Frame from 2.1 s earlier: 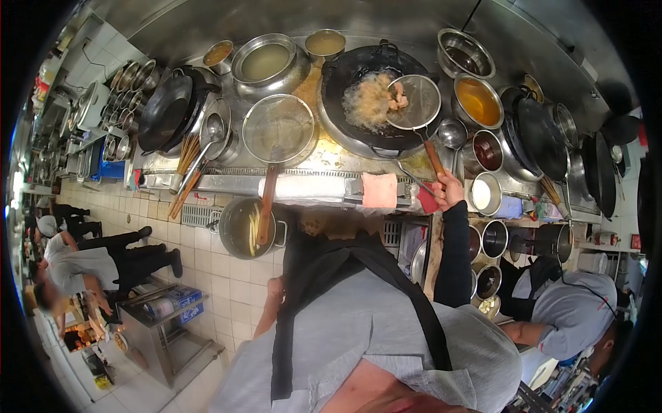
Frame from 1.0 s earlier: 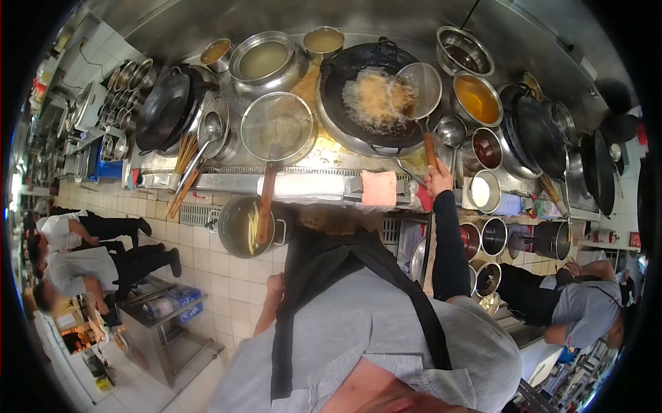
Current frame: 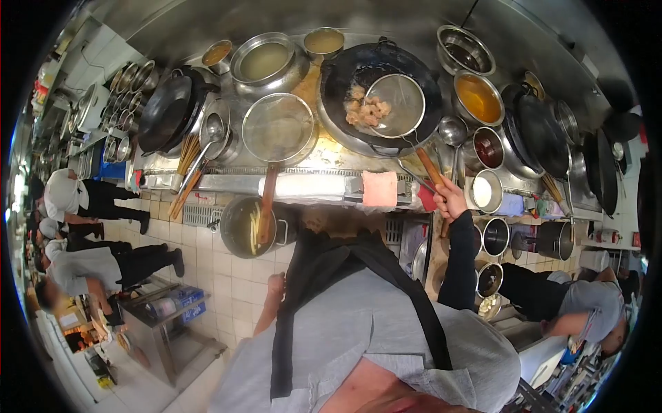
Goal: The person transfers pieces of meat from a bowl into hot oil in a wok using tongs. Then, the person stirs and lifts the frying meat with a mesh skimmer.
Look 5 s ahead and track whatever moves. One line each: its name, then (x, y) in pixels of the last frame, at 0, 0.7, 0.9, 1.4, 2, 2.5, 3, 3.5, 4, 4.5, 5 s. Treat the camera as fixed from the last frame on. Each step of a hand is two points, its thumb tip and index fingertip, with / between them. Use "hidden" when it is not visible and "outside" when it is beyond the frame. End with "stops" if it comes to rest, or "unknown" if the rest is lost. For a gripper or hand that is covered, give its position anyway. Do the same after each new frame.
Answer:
small mesh skimmer with wooden handle: (395, 107) (431, 96) (408, 95) (391, 76) (303, 42) (304, 52) (422, 103) (381, 114) (399, 109) (402, 74) (378, 83)
left hand: (285, 273)/(286, 278) (285, 276)/(286, 278) (288, 286)/(289, 284) (280, 278)/(283, 280) (283, 292)/(282, 294) (280, 294)/(280, 296) (269, 271)/(267, 268) (273, 269)/(272, 273) (279, 285)/(279, 284) (280, 277)/(279, 277) (285, 284)/(284, 285)
right hand: (441, 184)/(440, 174) (442, 173)/(448, 160) (424, 159)/(423, 153) (421, 151)/(423, 140) (341, 107)/(344, 92) (355, 121)/(359, 102) (431, 176)/(435, 166) (426, 179)/(422, 175) (421, 188)/(420, 179) (423, 160)/(431, 146) (415, 176)/(422, 157)

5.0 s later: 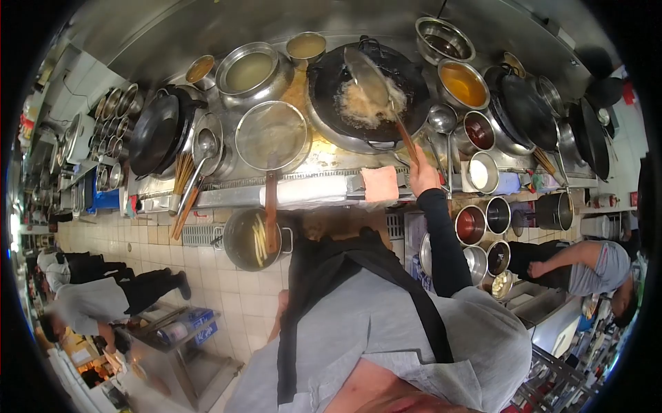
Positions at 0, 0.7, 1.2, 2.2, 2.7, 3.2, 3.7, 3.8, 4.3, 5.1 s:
small mesh skimmer with wooden handle: (369, 80) (390, 84) (365, 81) (384, 69) (389, 96) (379, 105) (393, 81) (398, 73) (391, 82) (375, 100)
batch of meat pieces: (364, 103) (366, 93) (368, 101) (371, 100) (364, 96) (362, 107) (373, 97) (376, 98) (376, 98) (358, 101)
left hand: (296, 292)/(296, 293) (291, 283)/(289, 284) (293, 286)/(292, 287) (293, 282)/(291, 283) (296, 286)/(296, 287) (298, 283)/(298, 286) (307, 290)/(305, 292) (307, 286)/(306, 289) (318, 304)/(316, 306) (315, 304)/(316, 307)
right hand: (415, 165)/(420, 146) (422, 157)/(427, 139) (415, 151)/(418, 132) (426, 142)/(430, 125) (428, 160)/(426, 150) (432, 182)/(427, 171) (431, 160)/(434, 146) (435, 151)/(439, 137) (445, 157)/(447, 143) (433, 158)/(426, 150)

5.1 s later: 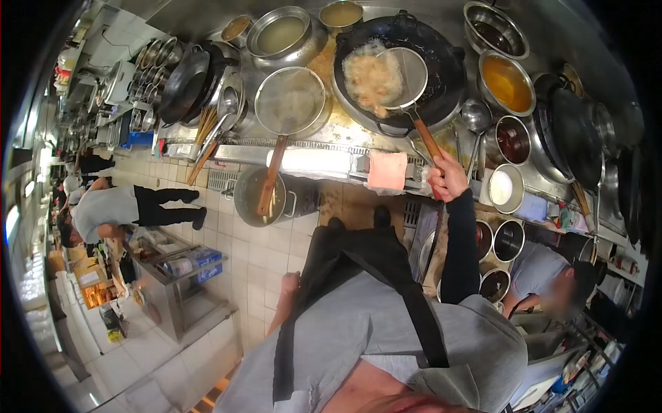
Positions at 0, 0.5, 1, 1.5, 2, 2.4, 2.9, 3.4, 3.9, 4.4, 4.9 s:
small mesh skimmer with wooden handle: (399, 81) (418, 63) (374, 79) (298, 25) (283, 102) (293, 122) stops
batch of meat pieces: (371, 78) (377, 88) (369, 83) (390, 79) stops
left hand: (298, 272)/(299, 275) (287, 266)/(287, 266) (281, 276)/(282, 273) (272, 279)/(273, 281) (282, 288)/(283, 294) (295, 274)/(298, 277) (315, 273)/(321, 277) stops
right hand: (438, 158)/(436, 146) (435, 154)/(447, 139) (389, 159)/(402, 142) (313, 100)/(320, 82) (299, 172)/(299, 172) (398, 209)/(406, 207) (423, 209)/(430, 208) (431, 206)/(438, 205) (415, 207)/(423, 202) stops

